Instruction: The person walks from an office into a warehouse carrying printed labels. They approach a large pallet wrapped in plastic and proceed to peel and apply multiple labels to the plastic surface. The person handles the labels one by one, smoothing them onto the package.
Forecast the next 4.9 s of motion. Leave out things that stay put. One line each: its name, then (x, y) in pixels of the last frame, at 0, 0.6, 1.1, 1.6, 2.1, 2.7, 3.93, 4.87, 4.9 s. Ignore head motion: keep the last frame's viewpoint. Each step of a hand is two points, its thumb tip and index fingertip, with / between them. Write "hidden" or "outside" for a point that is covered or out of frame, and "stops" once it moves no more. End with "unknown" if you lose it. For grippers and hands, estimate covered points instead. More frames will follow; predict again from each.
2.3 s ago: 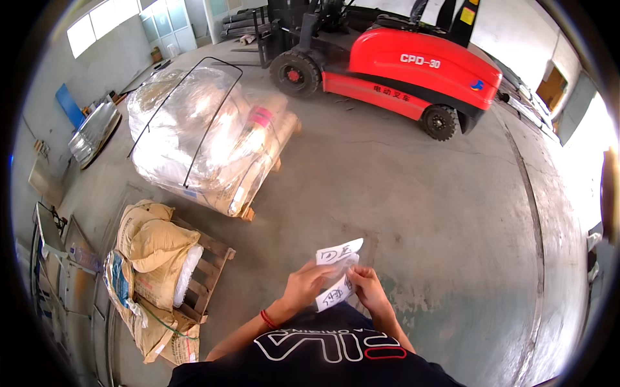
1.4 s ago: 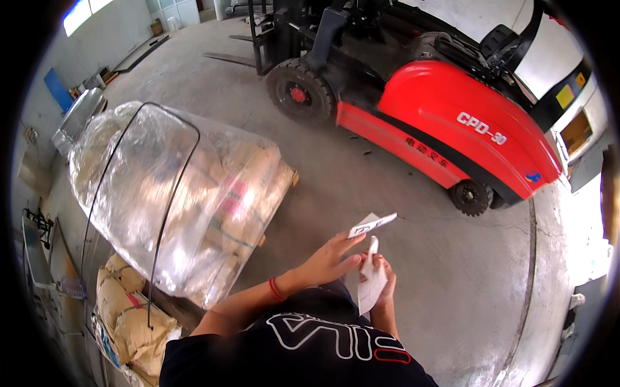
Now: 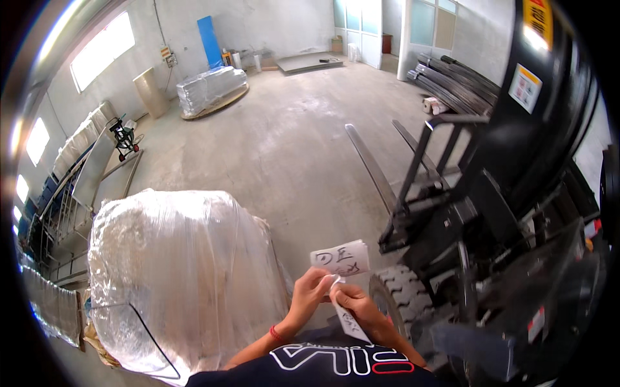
white label with handwritten black characters: (351, 322) (283, 166) (285, 109) (277, 87) (276, 75) (258, 69) (274, 53) (293, 57) (293, 58)
white label with handwritten black characters: (340, 259) (270, 120) (279, 80) (269, 71) (272, 62) (257, 61) (272, 47) (279, 46) (280, 46)
stack of white printed labels: (341, 254) (271, 119) (280, 79) (269, 70) (272, 62) (257, 60) (272, 47) (279, 46) (280, 46)
small crumpled scrap of white backing paper: (336, 281) hidden hidden hidden (284, 63) (280, 53) (278, 47) (293, 54) (293, 55)
left hand: (330, 276)/(332, 279) (271, 129)/(272, 132) (284, 87)/(282, 86) (271, 74)/(270, 73) (270, 64)/(271, 65) (257, 61)/(258, 63) (271, 48)/(271, 49) (278, 46)/(277, 46) (279, 46)/(278, 46)
right hand: (336, 292)/(336, 303) (284, 126)/(281, 132) (287, 79)/(284, 83) (278, 74)/(276, 75) (280, 63)/(279, 65) (279, 55)/(278, 53) (276, 47)/(276, 48) (292, 53)/(292, 54) (293, 54)/(293, 55)

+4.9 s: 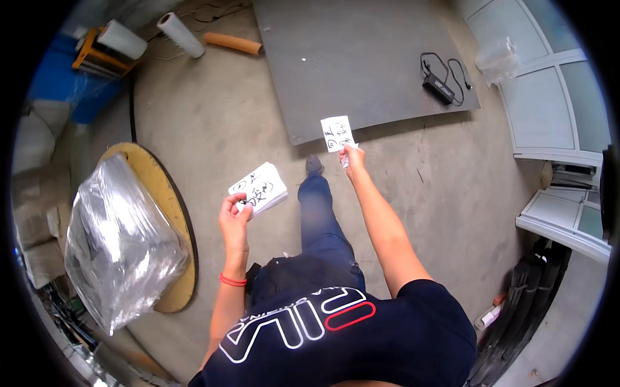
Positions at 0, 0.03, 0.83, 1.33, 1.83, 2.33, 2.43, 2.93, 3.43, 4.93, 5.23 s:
white label with handwritten black characters: (337, 133) (336, 133) (329, 118) (321, 99) stops
white label with handwritten black characters: (259, 190) (265, 182) (292, 120) (281, 99) (168, 176) (118, 289) (116, 292) (101, 293) (115, 327) (149, 381) (142, 382)
stack of white printed labels: (262, 194) (268, 187) (294, 122) (281, 101) (171, 176) (124, 310) (126, 311) (100, 298) (118, 332) (154, 386) (147, 386)
small crumpled scrap of white backing paper: (345, 161) (344, 159) (334, 139) (316, 91) (195, 132) (104, 256) (98, 263) (86, 269) (101, 317) (145, 382) (137, 380)
left hand: (250, 210)/(244, 199) (257, 198)/(249, 186) (286, 124)/(273, 116) (276, 105)/(258, 94) (152, 192)/(145, 179) (124, 314)/(118, 303) (126, 315)/(122, 305) (105, 310)/(103, 302) (118, 332)/(121, 330) (153, 385)/(153, 384) (145, 386)/(144, 384)
right hand: (344, 146)/(342, 149) (343, 141)/(341, 144) (335, 130)/(334, 130) (305, 92)/(306, 97) (183, 152)/(193, 150) (112, 274)/(111, 270) (107, 280)/(105, 277) (93, 281)/(92, 280) (106, 322)/(104, 324) (149, 385)/(149, 384) (142, 384)/(142, 382)

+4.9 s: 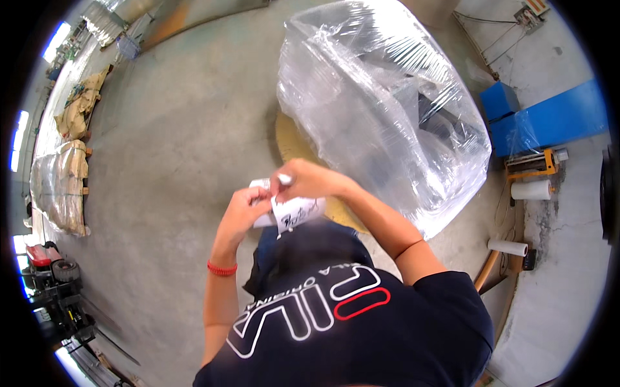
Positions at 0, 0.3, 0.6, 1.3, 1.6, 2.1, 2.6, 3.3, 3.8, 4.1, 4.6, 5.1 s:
white label with handwritten black characters: (298, 210) (275, 155) (246, 111) (237, 82) (238, 80) (234, 81) (222, 84) (222, 84) (212, 80) (206, 80) (198, 77) (204, 64)
stack of white printed labels: (263, 201) (241, 143) (224, 93) (228, 61) (231, 58) (227, 61) (220, 68) (220, 72) (207, 68) (203, 68) (199, 61) (212, 61)
small crumpled scrap of white backing paper: (284, 180) (275, 123) (248, 84) (248, 57) (250, 57) (247, 62) (235, 71) (235, 80) (228, 69) (222, 68) (214, 64) (221, 46)
left hand: (270, 203)/(274, 201) (248, 140)/(255, 141) (228, 97)/(230, 100) (227, 66)/(229, 69) (230, 64)/(230, 68) (226, 67)/(227, 69) (223, 70)/(223, 71) (224, 72)/(223, 72) (213, 66)/(214, 68) (208, 66)/(207, 68) (200, 64)/(199, 67) (202, 62)/(203, 65)
right hand: (282, 200)/(279, 194) (262, 140)/(265, 138) (235, 98)/(239, 97) (233, 68)/(237, 67) (235, 66)/(240, 66) (232, 67)/(236, 67) (227, 73)/(229, 67) (229, 79)/(228, 74) (217, 67)/(218, 64) (212, 69)/(213, 66) (204, 66)/(205, 63) (214, 44)/(215, 44)

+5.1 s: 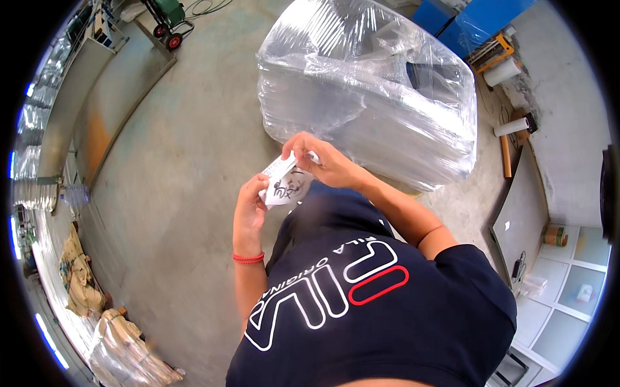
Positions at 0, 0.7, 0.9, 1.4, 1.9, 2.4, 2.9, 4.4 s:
white label with handwritten black characters: (289, 186) (339, 107) (312, 93) (297, 96) (285, 89) (296, 88) (319, 109) (334, 72)
stack of white printed labels: (276, 171) (244, 79) (275, 60) (285, 57) (278, 47) (293, 53) (298, 66) (283, 83)
small crumpled scrap of white backing paper: (314, 157) (347, 80) (310, 73) (293, 76) (307, 73) (317, 76) (336, 92) (356, 80)
white label backing sheet: hidden (249, 98) (272, 79) (270, 75) (286, 61) (302, 64) (278, 73) (305, 65)
left hand: (265, 182)/(268, 182) (234, 96)/(234, 97) (264, 74)/(263, 72) (273, 66)/(272, 68) (273, 53)/(278, 58) (279, 46)/(290, 59) (285, 62)/(290, 61) (308, 71)/(308, 72)
right hand: (297, 158)/(301, 158) (335, 80)/(328, 74) (298, 74)/(293, 62) (285, 76)/(287, 77) (295, 67)/(294, 71) (306, 68)/(303, 71) (328, 88)/(333, 82) (351, 74)/(351, 69)

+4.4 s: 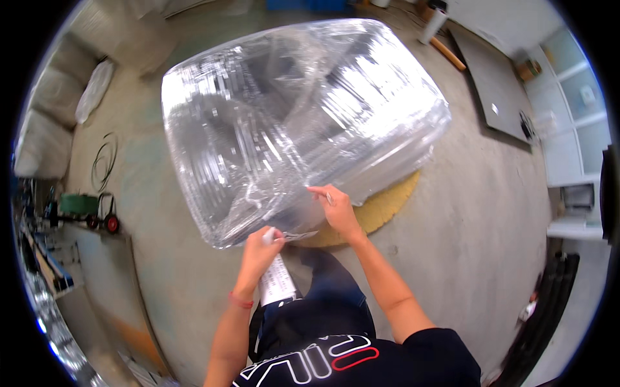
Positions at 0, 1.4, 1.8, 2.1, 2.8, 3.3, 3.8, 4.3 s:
white label with handwritten black characters: (302, 213) (456, 189) (498, 187) (493, 184) (476, 138) (484, 126) (489, 107) (504, 102)
stack of white printed labels: (276, 281) (397, 236) (362, 148) (387, 172) (365, 142) (393, 157) (436, 141) (440, 109)
small crumpled scrap of white backing paper: (328, 198) (444, 197) (498, 204) (494, 199) (486, 159) (493, 149) (494, 123) (509, 117)
white label backing sheet: (268, 235) (387, 196) hidden hidden hidden hidden hidden hidden
left hand: (280, 240)/(279, 239) (403, 197)/(395, 182) (360, 126)/(344, 114) (380, 147)/(368, 129) (371, 120)/(371, 106) (389, 136)/(381, 116) (426, 122)/(415, 104) (431, 93)/(418, 85)
right hand: (319, 196)/(311, 187) (435, 193)/(437, 192) (495, 205)/(496, 201) (490, 199)/(490, 197) (479, 160)/(480, 157) (485, 150)/(485, 148) (488, 125)/(488, 124) (504, 118)/(504, 118)

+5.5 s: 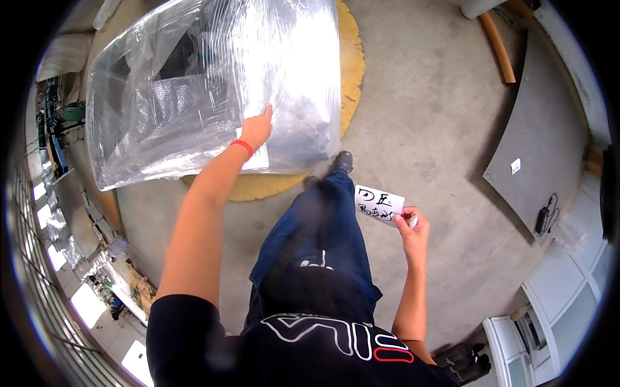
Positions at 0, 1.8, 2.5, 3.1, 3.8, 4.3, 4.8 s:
white label with handwritten black characters: (379, 205) (222, 116) stops
stack of white printed labels: (254, 155) (270, 163) (256, 199) (222, 202) (230, 203) (236, 236) (231, 267)
small crumpled scrap of white backing paper: (413, 222) hidden (258, 186) (225, 164) (225, 161) (224, 223) (210, 245)
white label backing sheet: hidden hidden (245, 209) (221, 231) (214, 232) (222, 235) (213, 270)
left hand: (267, 125)/(269, 104) (244, 137)/(231, 127) (238, 202)/(245, 198) (212, 218)/(216, 206) (212, 219)/(221, 212) (226, 233)/(226, 231) (214, 267)/(220, 262)
right hand: (396, 215)/(397, 214) (234, 99)/(234, 88) (254, 207)/(262, 192) (222, 183)/(227, 181) (227, 181)/(226, 179) (228, 229)/(219, 226) (219, 260)/(219, 254)

